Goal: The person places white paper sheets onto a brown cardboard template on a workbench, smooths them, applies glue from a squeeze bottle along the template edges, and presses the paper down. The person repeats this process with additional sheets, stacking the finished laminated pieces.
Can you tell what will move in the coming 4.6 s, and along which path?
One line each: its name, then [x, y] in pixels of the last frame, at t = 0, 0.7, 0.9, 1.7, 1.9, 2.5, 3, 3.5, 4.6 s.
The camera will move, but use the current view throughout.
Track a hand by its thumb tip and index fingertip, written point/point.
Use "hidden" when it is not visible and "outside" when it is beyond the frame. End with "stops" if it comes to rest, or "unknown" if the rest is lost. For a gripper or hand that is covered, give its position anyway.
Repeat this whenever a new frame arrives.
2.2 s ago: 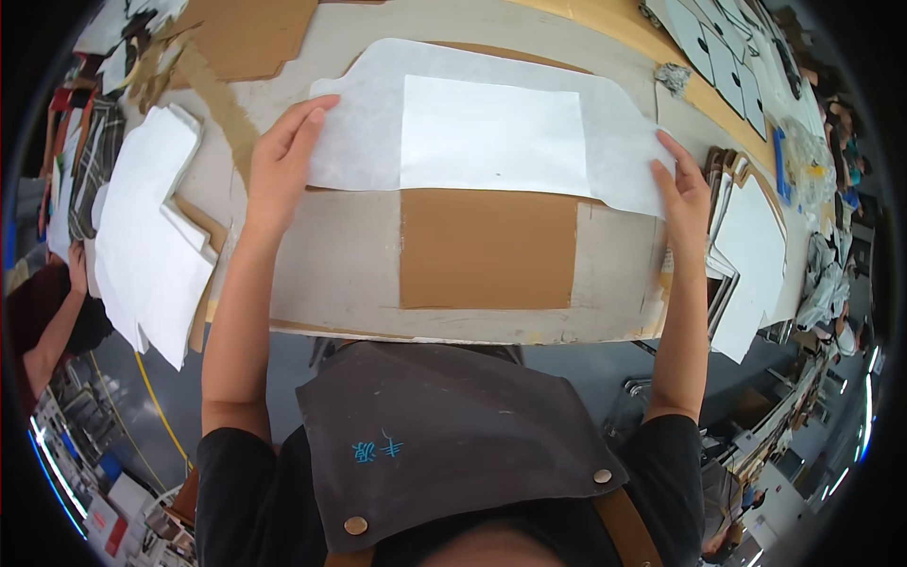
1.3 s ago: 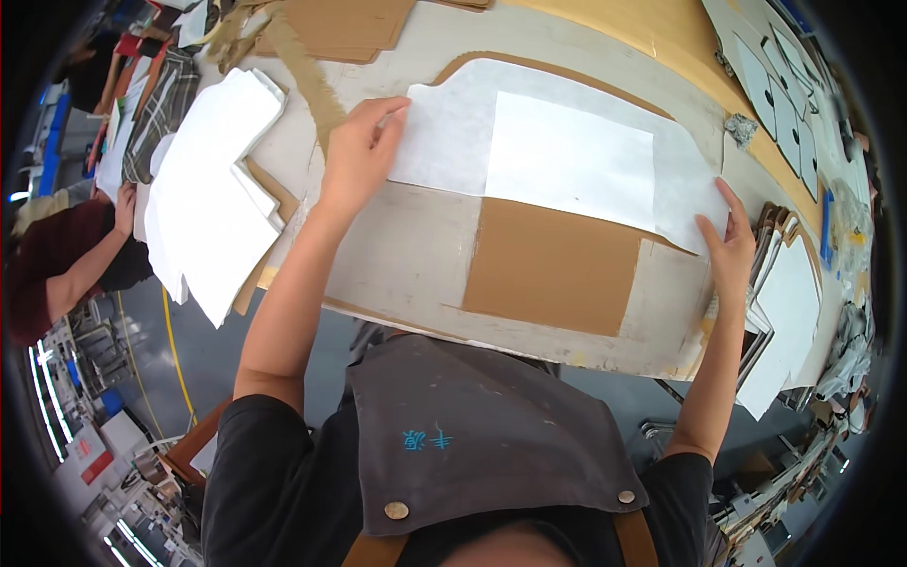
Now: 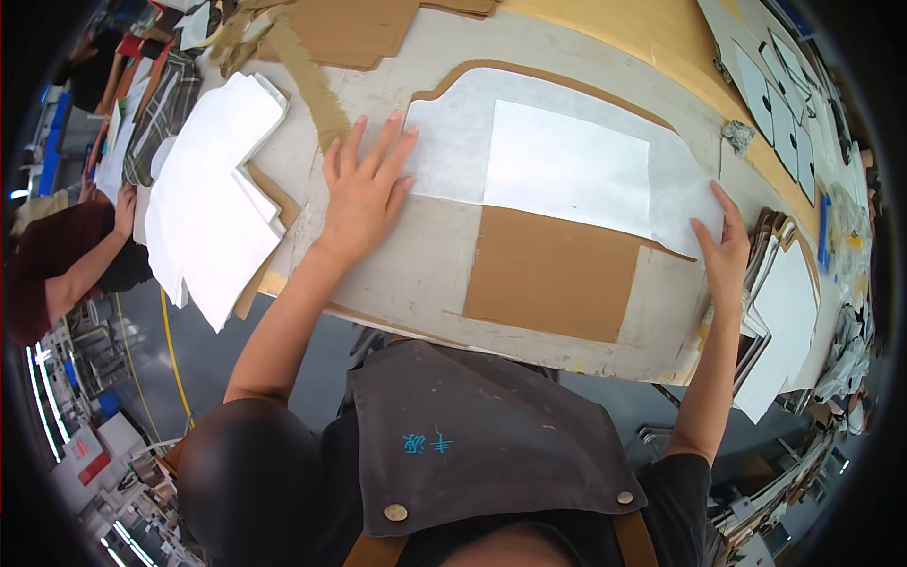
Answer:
white T-shaped paper sheet: [567, 162] [549, 163] [542, 162] [543, 156] [543, 156] [543, 156] [543, 156] [543, 156] [563, 170]
left hand: [400, 179]/[413, 134] [610, 256]/[640, 239] [607, 258]/[633, 242] [623, 256]/[647, 237] [651, 240]/[670, 220] [666, 229]/[680, 210] [671, 219]/[688, 204] [667, 198]/[693, 173] [480, 140]/[489, 115]
right hand: [697, 223]/[711, 185] [687, 228]/[704, 187] [684, 231]/[700, 188] [707, 249]/[724, 210] [692, 279]/[702, 252] [666, 285]/[684, 261] [663, 286]/[683, 262] [667, 280]/[691, 255] [659, 205]/[669, 177]

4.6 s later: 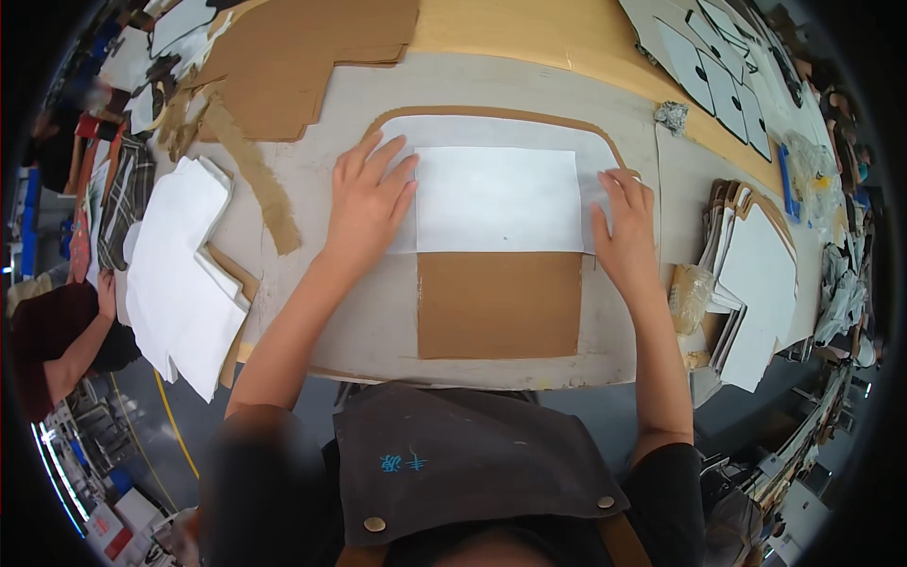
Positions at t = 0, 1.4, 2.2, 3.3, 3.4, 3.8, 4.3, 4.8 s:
white T-shaped paper sheet: [499, 196] [499, 224] stops
left hand: [407, 189]/[411, 162] [426, 354]/[436, 348] [415, 367]/[436, 348] [415, 363]/[440, 331] [413, 359]/[435, 328] [454, 199]/[473, 167] [486, 166]/[504, 126] [488, 167]/[495, 141]
right hand: [598, 209]/[603, 179] [569, 350]/[565, 339] [545, 341]/[548, 318] [536, 335]/[534, 305] [545, 330]/[541, 301] [599, 193]/[596, 162] [579, 188]/[586, 145] [618, 165]/[617, 139]

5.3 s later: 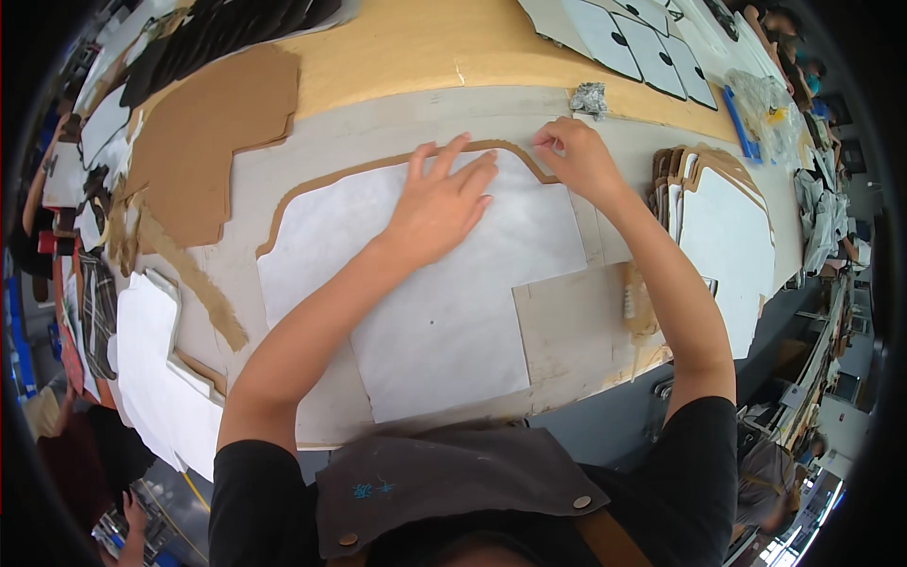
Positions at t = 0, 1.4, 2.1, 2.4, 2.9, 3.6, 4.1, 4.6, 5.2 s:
left hand: [480, 198]/[492, 160] [494, 159]/[493, 154] [491, 161]/[499, 155] [496, 159]/[501, 149] [485, 187]/[491, 161] [501, 198]/[502, 156] [429, 228]/[411, 172] [345, 268]/[312, 224] [314, 192]/[317, 185]
right hand: [542, 151]/[540, 146] [519, 150]/[520, 149] [514, 144]/[516, 147] [511, 152]/[511, 155] [528, 135]/[526, 125] [565, 196]/[571, 189] [522, 213]/[519, 166] [498, 228]/[496, 179] [398, 204]/[387, 178]

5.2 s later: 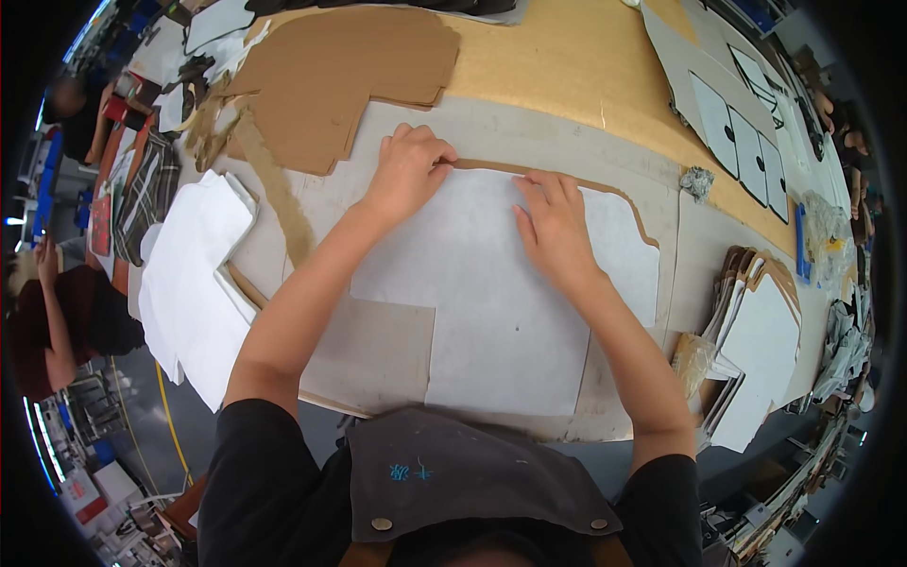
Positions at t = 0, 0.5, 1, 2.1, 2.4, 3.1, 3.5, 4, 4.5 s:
left hand: [440, 167]/[445, 162] [432, 172]/[430, 171] [426, 206]/[430, 169] [378, 256]/[377, 221] [390, 245]/[386, 216] [364, 234]/[357, 196] [405, 260]/[405, 222] [413, 377]/[425, 360] [417, 417]/[432, 407]
right hand: [519, 211]/[518, 183] [497, 205]/[493, 184] [491, 209]/[483, 179] [418, 226]/[415, 186] [418, 231]/[403, 208] [424, 222]/[413, 182] [539, 260]/[538, 219] [470, 370]/[457, 348] [479, 331]/[471, 306]

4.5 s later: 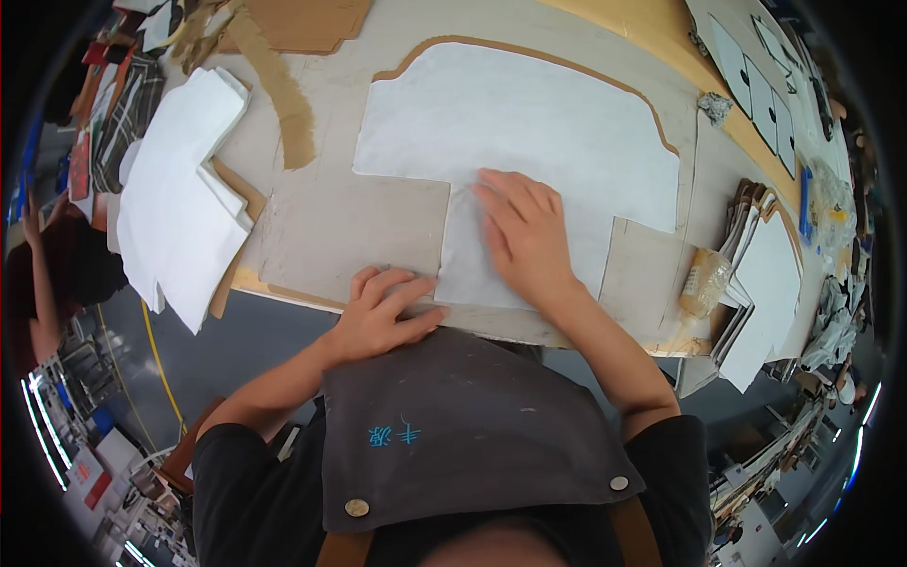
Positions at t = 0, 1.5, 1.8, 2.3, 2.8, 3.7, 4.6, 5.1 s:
crumpled grey rag: [714, 106] [714, 106] [714, 106] [703, 108] [682, 155] [510, 47] [510, 7] [651, 8]
left hand: [421, 320]/[440, 306] [634, 153]/[644, 117] [632, 148]/[642, 110] [576, 115]/[578, 79] [537, 108]/[542, 76] [400, 198]/[383, 137] [390, 193]/[372, 140] [508, 90]/[498, 44]
right hand: [494, 219]/[487, 189] [644, 189]/[668, 163] [655, 185]/[679, 160] [703, 109]/[705, 91] [672, 157]/[677, 147] [510, 44]/[511, 34] [504, 10]/outside [548, 95]/[553, 56]

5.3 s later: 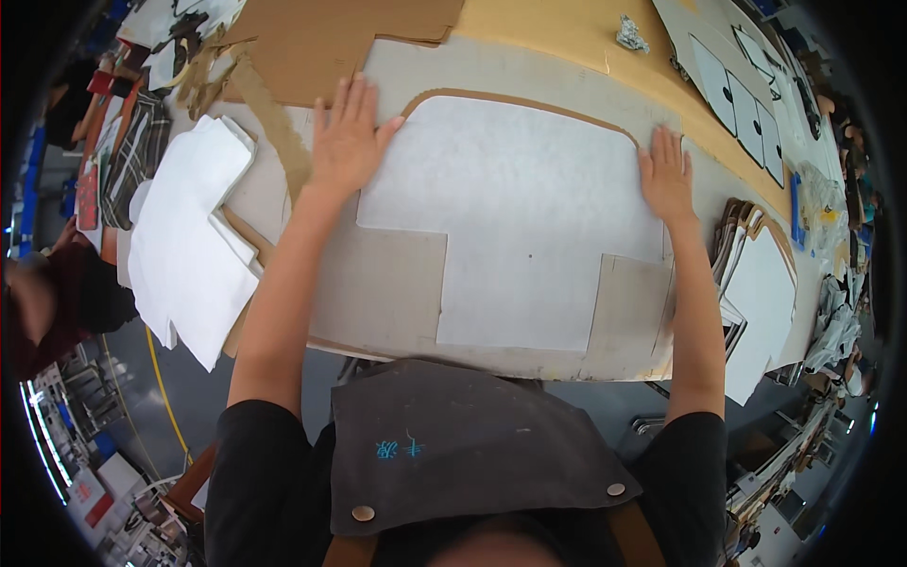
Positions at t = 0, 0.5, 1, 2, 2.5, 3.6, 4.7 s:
white T-shaped paper sheet: [526, 218] [526, 218] [526, 218] [519, 212] [519, 211] [693, 239] [747, 298]
brown T-shaped cardboard template: [533, 103] [533, 103] [533, 103] [537, 100] [537, 103] [754, 150] [787, 242]
left hand: [397, 123]/[371, 84] [410, 240]/[394, 182] [408, 246]/[405, 192] [424, 107]/[413, 111] [421, 111]/[419, 106] [549, 126]/[542, 123] [759, 246]/[753, 235]
right hand: [633, 150]/[649, 123] [625, 214]/[650, 183] [594, 276]/[620, 235] [639, 165]/[639, 169] [632, 167]/[638, 173] [779, 287]/[773, 279] [798, 342]/[801, 339]

